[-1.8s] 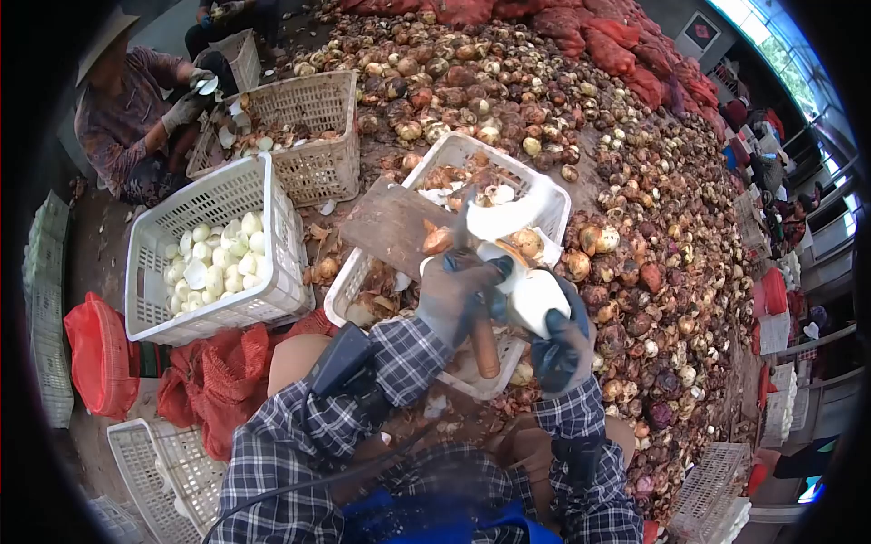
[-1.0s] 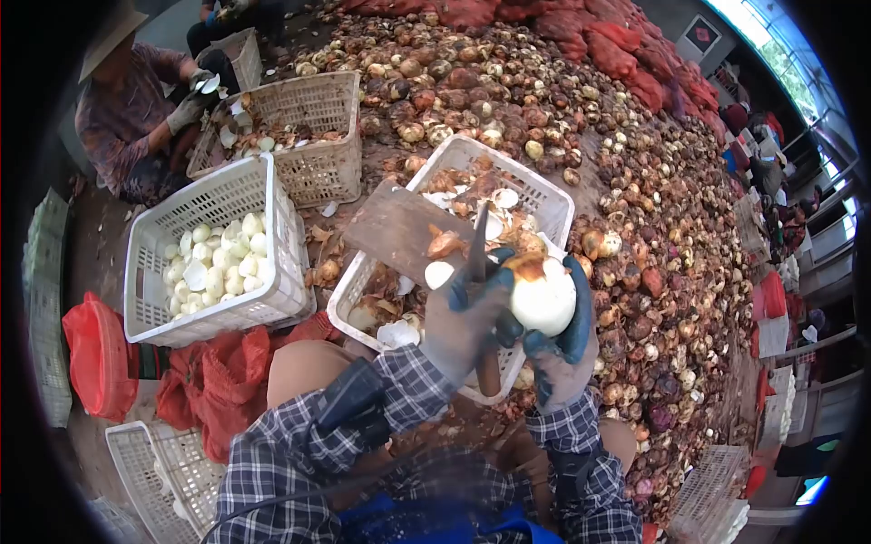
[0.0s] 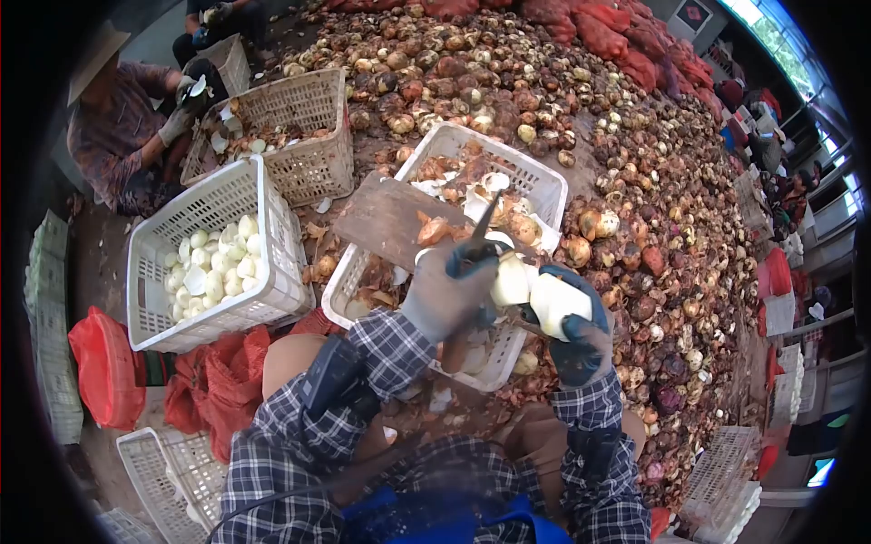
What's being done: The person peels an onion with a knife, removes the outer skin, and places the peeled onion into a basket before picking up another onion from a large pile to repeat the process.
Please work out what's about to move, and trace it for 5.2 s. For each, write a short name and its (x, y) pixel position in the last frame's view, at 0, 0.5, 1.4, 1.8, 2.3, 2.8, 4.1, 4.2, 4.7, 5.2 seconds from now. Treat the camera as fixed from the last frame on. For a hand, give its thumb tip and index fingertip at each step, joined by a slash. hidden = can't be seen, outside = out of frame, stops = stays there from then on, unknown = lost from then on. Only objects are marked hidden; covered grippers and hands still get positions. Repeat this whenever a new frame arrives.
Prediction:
wooden-handled knife: (471, 261) (474, 282) hidden hidden hidden (195, 426) (204, 442) (215, 439) (212, 453) (180, 441)
large white onion: (559, 303) (565, 332) (129, 483) hidden hidden hidden hidden hidden hidden hidden
small pale onion: (509, 280) (509, 282) (364, 353) (291, 384) (202, 412) (200, 452) (227, 413) (221, 422) (224, 422) (227, 445)
left hand: (496, 270)/(498, 261) (471, 237)/(509, 252) (316, 318)/(349, 307) (231, 367)/(255, 344) (203, 399)/(218, 373) (213, 450)/(204, 415) (232, 466)/(187, 412) (238, 458)/(193, 411) (232, 471)/(196, 423) (199, 457)/(192, 426)
right hand: (574, 321)/(560, 273) (534, 373)/(580, 264) (161, 431)/(165, 382) unknown

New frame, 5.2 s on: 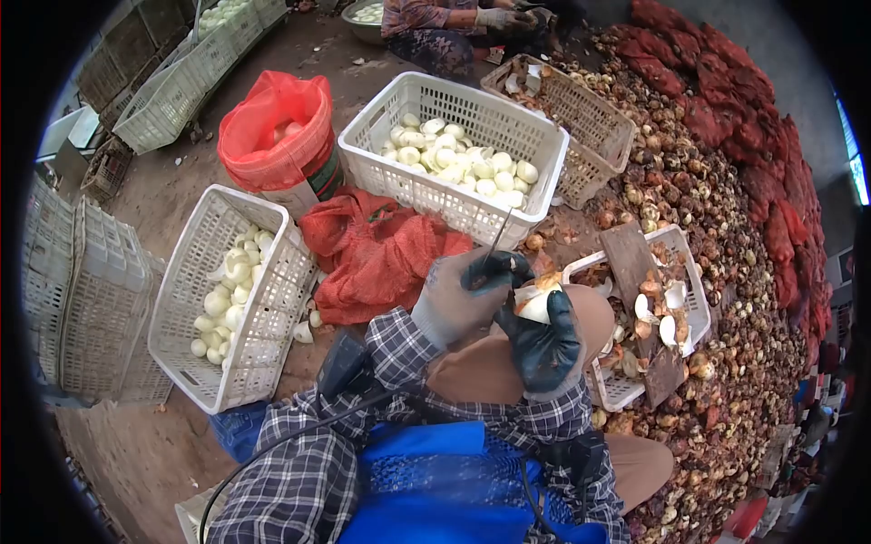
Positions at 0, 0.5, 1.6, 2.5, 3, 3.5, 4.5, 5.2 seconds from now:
wooden-handled knife: (487, 261) (487, 262) (527, 306) (517, 316) (512, 321) (507, 306) (484, 275) (463, 306)
small pale onion: (539, 302) (538, 302) (561, 293) (576, 301) (548, 316) (561, 308) (544, 306) (529, 304)
left hand: (516, 290)/(522, 264) (520, 295)/(518, 265) (538, 327)/(532, 299) (505, 316)/(500, 292) (502, 333)/(513, 302) (502, 315)/(498, 305) (506, 296)/(499, 248) (479, 324)/(485, 293)
right hand: (556, 299)/(539, 271) (546, 319)/(550, 278) (572, 309)/(566, 268) (591, 321)/(589, 264) (544, 350)/(564, 264) (598, 307)/(558, 269) (572, 304)/(546, 279) (562, 302)/(531, 274)

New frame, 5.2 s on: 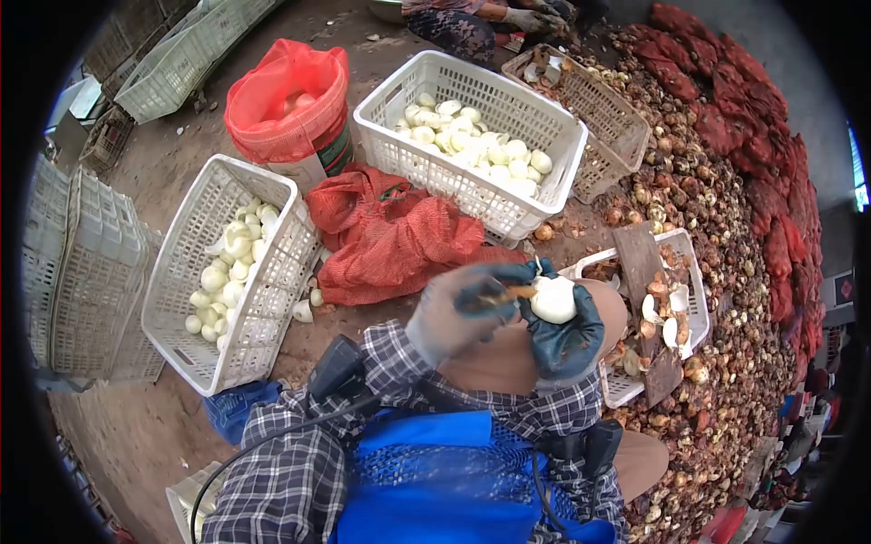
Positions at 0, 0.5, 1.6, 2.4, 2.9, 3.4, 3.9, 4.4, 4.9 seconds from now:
wooden-handled knife: (493, 298) hidden (681, 339) (663, 334) (698, 344) (688, 348) (673, 342) stops
small pale onion: (554, 299) (277, 215) hidden hidden hidden hidden hidden hidden hidden
white plastic crate of peeled onions: (231, 275) (231, 275) (228, 273) (278, 288) (401, 263) stops
left hand: (509, 318)/(516, 286) (399, 322)/(389, 311) (291, 259)/(279, 253) (374, 253)/(350, 253) (681, 376)/(692, 363) (689, 358)/(680, 360) (674, 353)/(664, 351) (679, 354)/(668, 353) (676, 359)/(662, 357)
right hand: (587, 300)/(557, 269) (315, 169)/(284, 184) (659, 344)/(663, 316) (644, 337)/(647, 313) (655, 398)/(664, 383) (676, 426)/(671, 433) (658, 376)/(663, 387) (646, 374)/(655, 389) (652, 406)/(652, 401)

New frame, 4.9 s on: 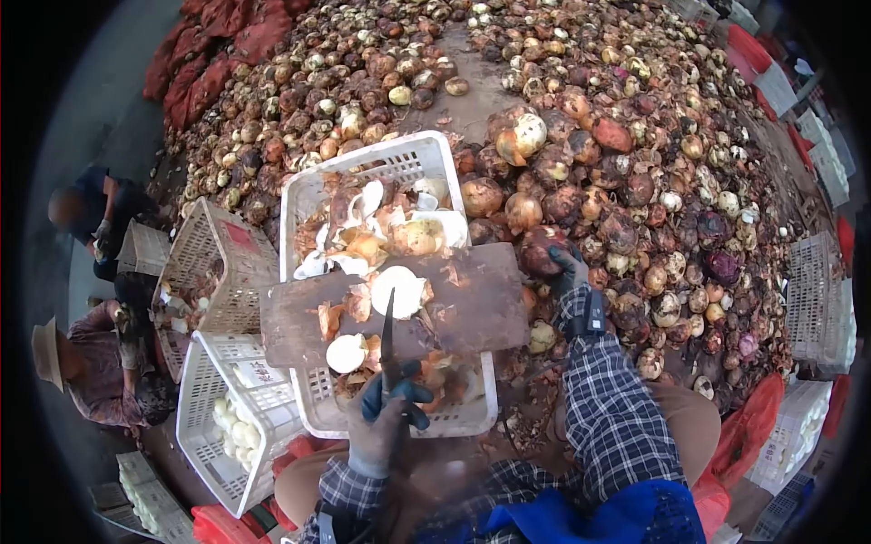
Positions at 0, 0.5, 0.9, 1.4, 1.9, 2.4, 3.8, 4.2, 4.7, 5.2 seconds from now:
wooden-handled knife: (389, 362) (399, 373) (376, 366) (374, 378) (399, 368) (369, 380) (440, 359) (443, 351) (436, 340) (387, 357)
large red-brown onion: (543, 252) (503, 271) (428, 339) (423, 358) (442, 352) (468, 335) (460, 332) (466, 320) (474, 303) (472, 318)
left hand: (399, 386)/(412, 368) (406, 395)/(403, 363) (404, 375)/(371, 344) (386, 382)/(378, 369) (412, 370)/(404, 355) (382, 382)/(361, 366) (442, 389)/(430, 371) (452, 386)/(438, 368) (471, 373)/(442, 352) (390, 367)/(385, 358)
right hand: (556, 251)/(553, 233) (529, 277)/(526, 226) (444, 368)/(442, 301) (430, 379)/(435, 315) (439, 363)/(445, 305) (482, 314)/(475, 275) (471, 320)/(472, 282) (473, 298)/(468, 272) (482, 273)/(475, 260) (482, 287)/(466, 270)

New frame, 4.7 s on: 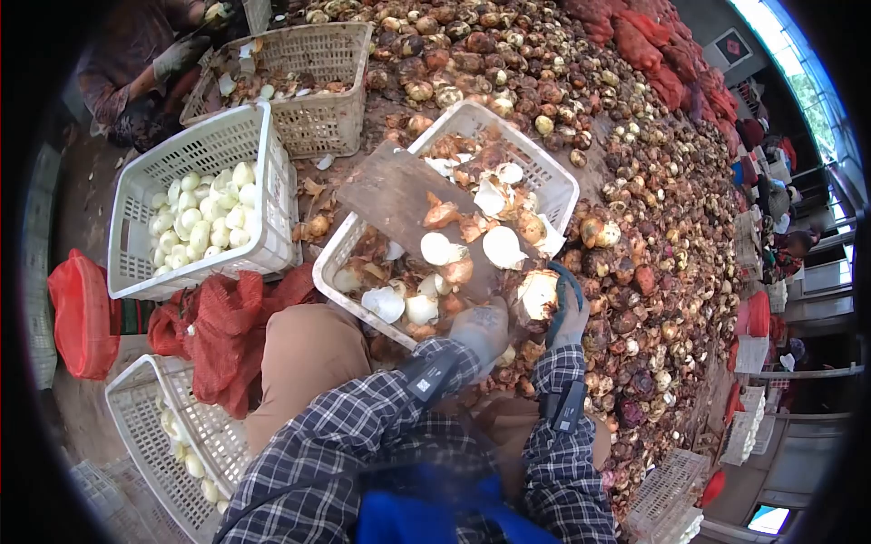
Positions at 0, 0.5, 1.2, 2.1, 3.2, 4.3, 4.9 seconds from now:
wooden-handled knife: (498, 296) (471, 279) (486, 292) (490, 299) (492, 299) (482, 271) (484, 286)
large red-brown onion: (539, 295) (543, 302) (517, 304) (518, 294) (515, 294) (524, 304) (529, 302)
left hand: (507, 335)/(490, 307) (472, 287)/(462, 278) (488, 313)/(479, 291) (496, 338)/(477, 316) (482, 337)/(473, 313) (479, 283)/(466, 275) (497, 305)/(485, 283)
right hand: (566, 284)/(560, 274) (576, 291)/(561, 274) (531, 290)/(535, 272) (541, 296)/(546, 275) (536, 286)/(543, 269) (553, 290)/(552, 271) (568, 288)/(559, 272)

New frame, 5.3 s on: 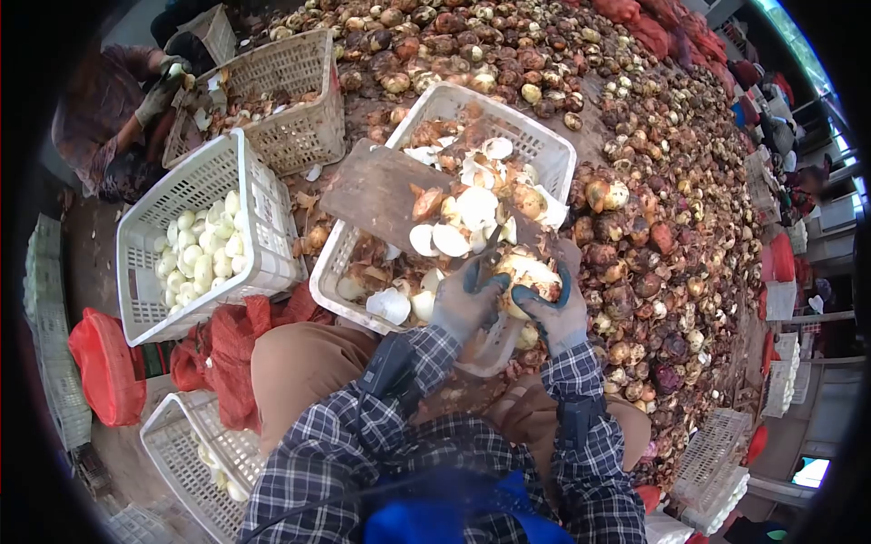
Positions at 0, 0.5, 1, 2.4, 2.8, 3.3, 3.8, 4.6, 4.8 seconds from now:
wooden-handled knife: (483, 264) (489, 270) (480, 300) (490, 299) (486, 297) (474, 298) (447, 285) (486, 253) (492, 238)
left hand: (505, 284)/(493, 258) (500, 295)/(489, 257) (485, 341)/(476, 316) (489, 340)/(478, 316) (485, 344)/(470, 321) (467, 335)/(452, 316) (452, 302)/(466, 305) (498, 290)/(479, 255) (520, 269)/(494, 245)
right hand: (518, 299)/(543, 265) (521, 285)/(553, 261) (551, 270)/(560, 263) (546, 265)/(563, 258) (530, 268)/(563, 256) (513, 290)/(563, 265) (587, 280)/(578, 262) (541, 277)/(566, 260) (549, 280)/(573, 263)

